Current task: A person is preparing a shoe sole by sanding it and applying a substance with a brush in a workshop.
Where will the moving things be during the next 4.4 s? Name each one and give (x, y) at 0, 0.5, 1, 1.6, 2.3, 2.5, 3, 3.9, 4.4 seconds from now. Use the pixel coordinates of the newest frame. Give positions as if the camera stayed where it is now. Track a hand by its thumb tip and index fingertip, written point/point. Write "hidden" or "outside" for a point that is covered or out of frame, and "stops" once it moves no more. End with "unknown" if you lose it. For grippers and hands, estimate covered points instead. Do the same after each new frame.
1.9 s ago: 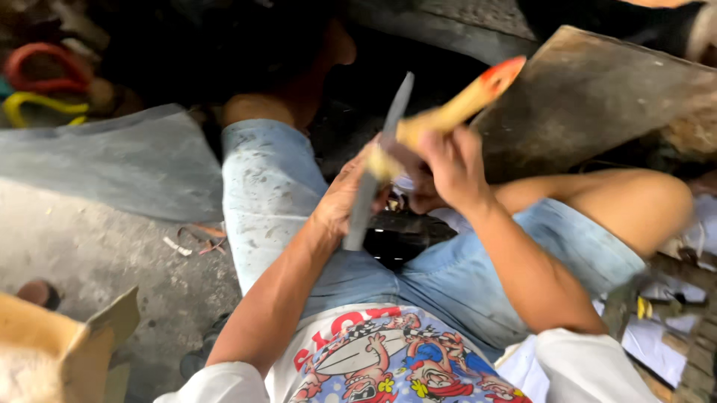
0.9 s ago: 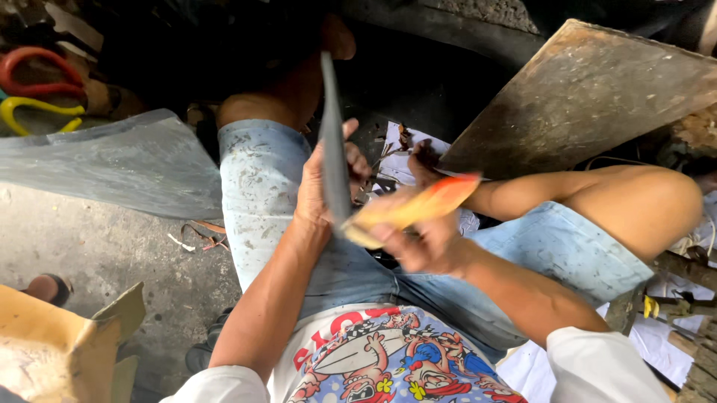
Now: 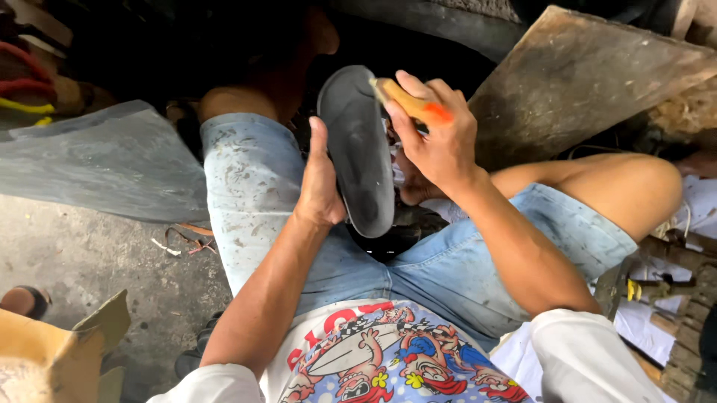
dark gray shoe sole: (360, 151) (359, 140) (390, 126) (380, 114) (424, 97) (423, 98) (380, 117) (364, 159) (310, 135)
wooden brush with orange tip: (410, 103) (425, 177) (447, 134) (444, 141) (481, 116) (482, 117) (447, 130) (404, 127) (373, 229)
left hand: (312, 118)/(380, 119) (309, 108)/(325, 113) (445, 229)/(405, 169) (450, 194)/(415, 117) (481, 258)/(452, 174) (498, 285)/(481, 198) (383, 176)/(322, 130) (342, 138)/(385, 151) (276, 144)/(333, 134)
right hand: (394, 103)/(400, 78) (419, 165)/(397, 162) (440, 139)/(390, 145) (443, 143)/(393, 137) (468, 123)/(411, 129) (467, 121)/(412, 130) (445, 131)/(389, 137) (370, 121)/(383, 102) (382, 228)/(339, 206)

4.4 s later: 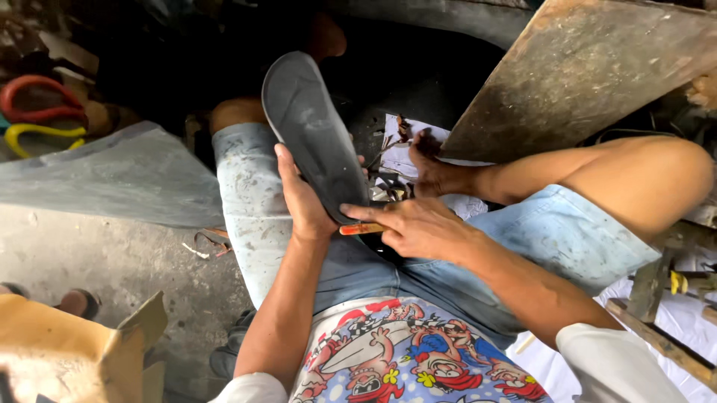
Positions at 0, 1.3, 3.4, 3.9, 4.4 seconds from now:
dark gray shoe sole: (317, 140) (448, 128) hidden outside outside
wooden brush with orange tip: (370, 229) (556, 136) hidden outside hidden
dark gray shoe sole: hidden hidden (273, 328) (256, 351) (262, 362)
left hand: (281, 151)/(336, 138) (367, 174)/(352, 151) (288, 335)/(303, 349) (276, 354)/(280, 367) (254, 365)/(257, 368)
right hand: (388, 227)/(344, 208) (531, 98)/(537, 97) (491, 39)/(483, 28) (534, 47)/(546, 37) outside

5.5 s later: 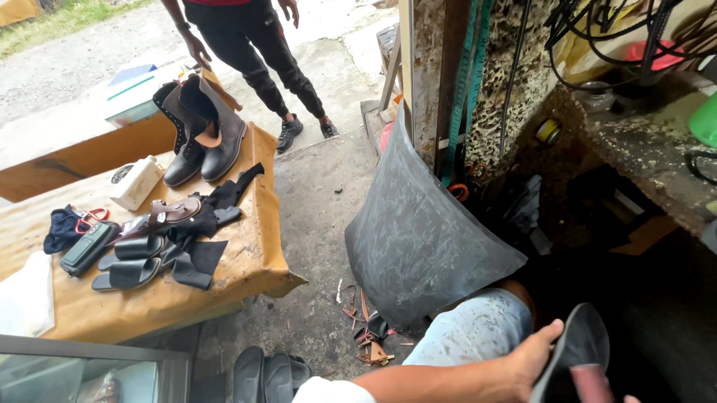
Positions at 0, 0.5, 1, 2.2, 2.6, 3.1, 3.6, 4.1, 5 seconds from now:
dark gray shoe sole: (574, 360) (581, 370) (564, 374) outside outside outside (570, 386) (568, 388) outside
reddish sanding block: hidden hidden (574, 393) outside (559, 400) (597, 365) outside (581, 380) (583, 386)
left hand: (558, 322)/(590, 360) (598, 369)/(599, 392) (579, 354)/(588, 379) (541, 348)/(567, 371) (549, 348)/(571, 378) (573, 362)/(588, 402) (564, 345)/(583, 387) (577, 347)/(572, 344) (587, 370)/(609, 401)

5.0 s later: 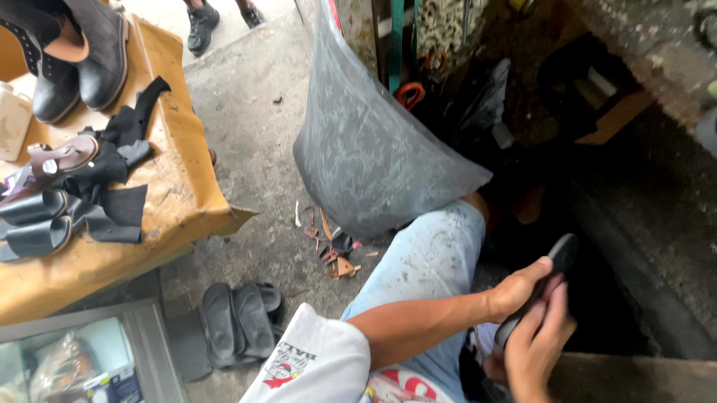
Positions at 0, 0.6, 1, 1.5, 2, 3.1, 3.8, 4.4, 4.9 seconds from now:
dark gray shoe sole: (540, 289) (515, 267) (517, 277) (557, 284) (536, 309) (514, 245) (522, 273) (530, 305) (538, 298)
reddish sanding block: (549, 293) (525, 282) (553, 261) (523, 278) (615, 272) (575, 299) (569, 271) (543, 286) (532, 273)
left hand: (547, 259)/(563, 283) (540, 235)/(547, 260) (536, 239)/(552, 268) (548, 253)/(559, 281) (562, 263)/(577, 308) (521, 200)/(533, 222) (532, 230)/(555, 266) (540, 260)/(570, 299) (578, 256)/(584, 299)
right hand: (541, 306)/(566, 288) (519, 286)/(543, 265) (530, 277)/(555, 259) (518, 288)/(539, 268) (576, 277)/(606, 260) (546, 306)/(562, 289) (551, 288)/(566, 267) (541, 307)/(543, 285) (527, 299)/(528, 276)

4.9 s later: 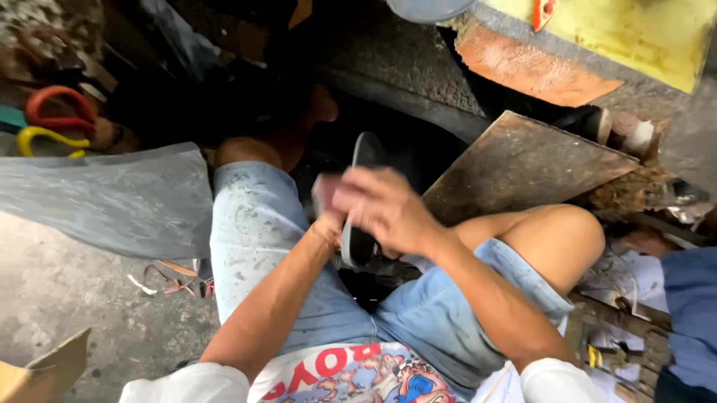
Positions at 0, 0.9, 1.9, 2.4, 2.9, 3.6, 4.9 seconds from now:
dark gray shoe sole: (361, 204) (364, 216) (374, 244) (395, 201) (356, 202) (356, 217) (350, 227)
reddish sanding block: (333, 196) (350, 170) (362, 180) (370, 170) (322, 238) (338, 188) (326, 217)
left hand: (359, 148)/(389, 175) (344, 145)/(379, 158) (349, 166)/(376, 172) (385, 191)/(384, 178) (344, 166)/(370, 186) (357, 178)/(371, 179) (350, 177)/(359, 156)
right hand: (346, 218)/(331, 202) (359, 198)/(350, 179) (363, 202)/(364, 172) (396, 160)/(374, 170) (328, 261)/(322, 229) (342, 215)/(340, 193) (336, 223)/(338, 195)

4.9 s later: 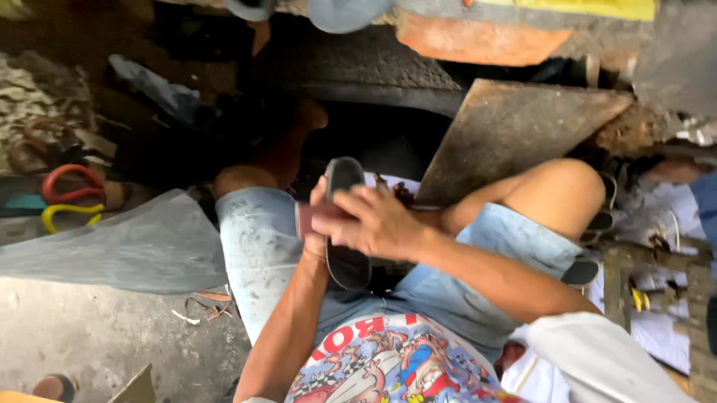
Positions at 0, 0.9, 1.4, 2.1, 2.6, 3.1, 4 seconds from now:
dark gray shoe sole: (347, 224) (343, 191) (354, 193) (327, 195) (328, 189) (341, 203) (341, 155)
reddish sanding block: (319, 221) (320, 183) (338, 153) (361, 216) (338, 200) (326, 133) (338, 136)
left hand: (336, 177)/(341, 155) (325, 174)/(347, 176) (341, 164)/(355, 162) (306, 173)/(313, 163) (297, 178)/(329, 177) (311, 183)/(346, 184) (301, 131)/(340, 144)
right hand: (329, 224)/(325, 198) (329, 223)/(326, 201) (344, 184)/(341, 157) (355, 219)/(349, 199) (343, 221)/(338, 201) (322, 171)/(315, 141) (344, 152)/(344, 136)

